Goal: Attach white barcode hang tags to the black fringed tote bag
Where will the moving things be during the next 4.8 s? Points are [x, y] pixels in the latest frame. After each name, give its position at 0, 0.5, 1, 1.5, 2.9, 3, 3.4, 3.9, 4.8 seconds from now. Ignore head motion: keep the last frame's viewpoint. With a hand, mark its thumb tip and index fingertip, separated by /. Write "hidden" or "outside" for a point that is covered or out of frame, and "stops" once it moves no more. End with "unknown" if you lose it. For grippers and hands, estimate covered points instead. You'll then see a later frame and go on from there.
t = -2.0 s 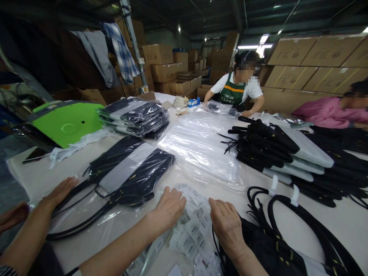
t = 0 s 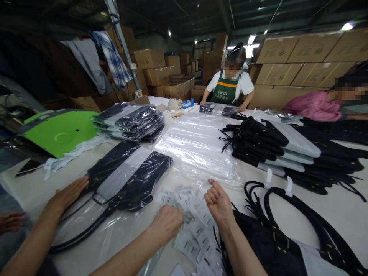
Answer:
left hand: [176, 219]/[178, 220] [192, 219]/[192, 200] outside outside [261, 236]/[260, 241] [261, 239]/[259, 243] [269, 243]/[274, 251] outside/[298, 273] [292, 269]/[298, 275]
right hand: [209, 182]/[206, 184] [247, 197]/[242, 197] outside outside outside/[300, 268] outside/[301, 269] [311, 273]/[302, 275] [309, 272]/[297, 270] outside/[302, 270]

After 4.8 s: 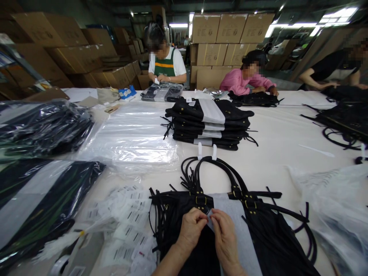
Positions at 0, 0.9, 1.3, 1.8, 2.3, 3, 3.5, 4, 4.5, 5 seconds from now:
long white barcode hang tag: [211, 225] [210, 228] [211, 233] [214, 238] [213, 237] [212, 236] [210, 236] [209, 236] [209, 239] [211, 239]
left hand: [205, 220]/[208, 222] [201, 215]/[204, 219] [201, 216]/[204, 221] [201, 216]/[203, 221] stops
right hand: [214, 219]/[210, 216] [208, 212]/[205, 215] [207, 213]/[204, 217] [208, 214]/[205, 219] [207, 215]/[206, 221] [206, 214]/[204, 218] [206, 215]/[204, 222] [205, 215]/[204, 223] [205, 218]/[201, 219] [206, 216]/[205, 221]

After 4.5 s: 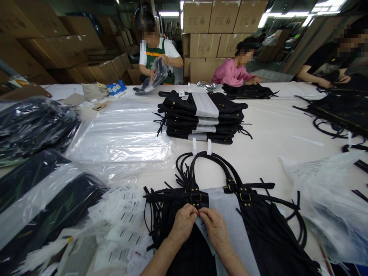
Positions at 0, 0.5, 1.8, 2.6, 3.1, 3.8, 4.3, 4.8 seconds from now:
long white barcode hang tag: [205, 234] [207, 234] [206, 236] [207, 236] [199, 221] hidden hidden hidden
left hand: [195, 214]/[197, 218] [195, 215]/[197, 218] [193, 214]/[197, 220] [194, 214]/[199, 219] [193, 214]/[195, 211] [195, 217]/[195, 205] [194, 215]/[194, 204] [234, 228]/[231, 219]
right hand: [201, 213]/[197, 215] [202, 212]/[201, 216] [204, 215]/[199, 219] [203, 213]/[198, 216] [204, 232]/[197, 223] [344, 264]/outside unknown

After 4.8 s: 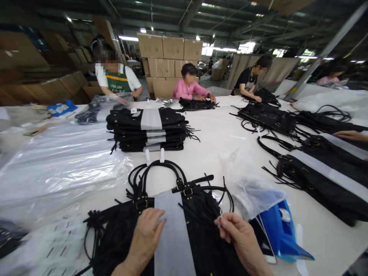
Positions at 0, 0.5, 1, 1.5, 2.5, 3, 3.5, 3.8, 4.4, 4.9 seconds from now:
small white hang tag with string: [220, 223] [179, 241] [176, 236] [155, 225] [148, 212] hidden hidden hidden [143, 211] [141, 226]
left hand: [163, 220]/[165, 213] [180, 226]/[181, 231] [173, 221]/[173, 228] [156, 213]/[156, 222] [140, 207]/[139, 204] [138, 208]/[141, 206] [137, 210]/[145, 206] [136, 211]/[147, 206] [132, 207]/[135, 206] [124, 209]/[127, 207]
right hand: [221, 217]/[220, 224] [181, 226]/[184, 235] [177, 223]/[179, 232] [154, 221]/[153, 228] [150, 206]/[150, 214] [147, 203]/[148, 210] [147, 204]/[147, 209] [146, 204]/[147, 209] [144, 213]/[143, 208] [142, 209]/[142, 208]

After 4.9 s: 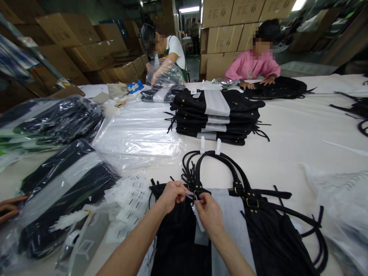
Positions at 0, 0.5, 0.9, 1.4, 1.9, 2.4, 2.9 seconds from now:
small white hang tag with string: [198, 218] [196, 212] [197, 205] [195, 213] [193, 209] [188, 205] [187, 204]
left hand: [184, 193]/[186, 192] [184, 194]/[186, 192] [186, 201]/[185, 198] [188, 206]/[185, 207] [191, 228]/[192, 220] [190, 221]/[191, 210] [183, 207]/[188, 206]
right hand: [198, 200]/[197, 197] [195, 191]/[191, 192] [197, 210]/[202, 200] [197, 213]/[202, 215] [194, 210]/[198, 213] [192, 206]/[192, 211] [192, 213]/[192, 208]

